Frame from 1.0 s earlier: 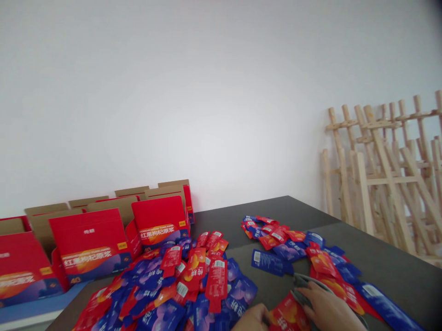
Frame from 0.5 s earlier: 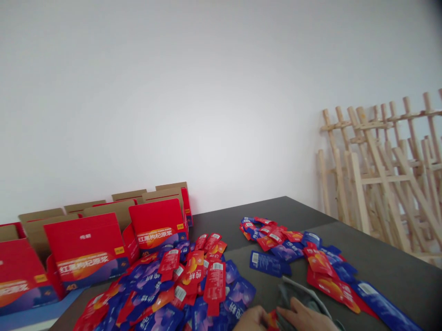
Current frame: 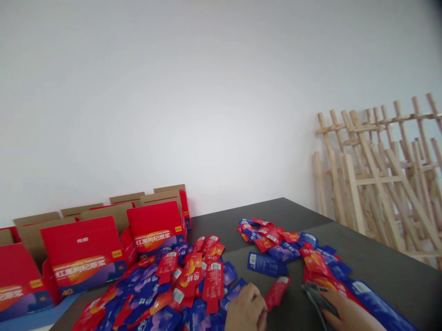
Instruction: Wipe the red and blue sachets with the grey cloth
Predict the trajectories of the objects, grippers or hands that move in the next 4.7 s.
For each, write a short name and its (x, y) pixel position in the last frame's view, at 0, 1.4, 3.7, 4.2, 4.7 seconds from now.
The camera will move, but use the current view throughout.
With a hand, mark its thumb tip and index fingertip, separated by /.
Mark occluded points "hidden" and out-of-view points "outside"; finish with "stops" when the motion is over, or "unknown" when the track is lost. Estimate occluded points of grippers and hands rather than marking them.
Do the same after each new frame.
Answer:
grey cloth: (320, 300) (298, 301) hidden hidden (309, 295)
red sachet: (276, 292) hidden (204, 282) stops
blue sachet: (267, 265) (267, 265) (267, 265) (263, 269) (287, 321)
left hand: (258, 315)/(264, 313) outside (184, 268)/(186, 265) (273, 289)/(273, 255) (279, 313)/(284, 317)
right hand: (322, 306)/(307, 296) outside/(277, 330) unknown

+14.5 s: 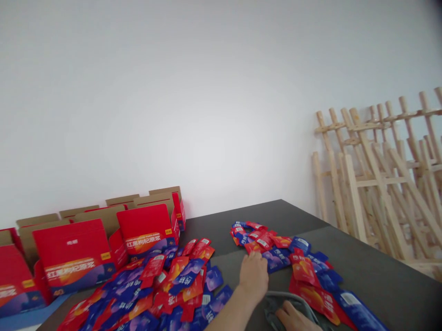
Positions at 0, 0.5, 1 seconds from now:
blue sachet: (274, 260) (276, 274) (266, 311)
left hand: (263, 270)/(264, 265) (274, 286)/(265, 272) (252, 322)/(257, 305)

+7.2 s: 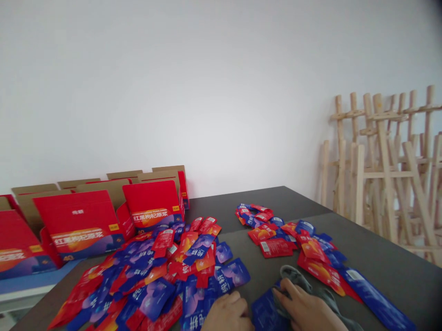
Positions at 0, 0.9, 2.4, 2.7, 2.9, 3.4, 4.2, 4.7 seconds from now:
grey cloth: (304, 290) hidden hidden (285, 294) (289, 288) (301, 279) (292, 271) (291, 274)
blue sachet: (267, 312) (264, 310) (262, 305) (258, 303) (258, 310) (269, 301) (254, 284) (201, 241)
left hand: outside/(250, 330) outside/(250, 330) outside/(245, 330) outside outside/(244, 329) (253, 326)/(244, 323) (241, 286)/(246, 279) (203, 254)/(209, 244)

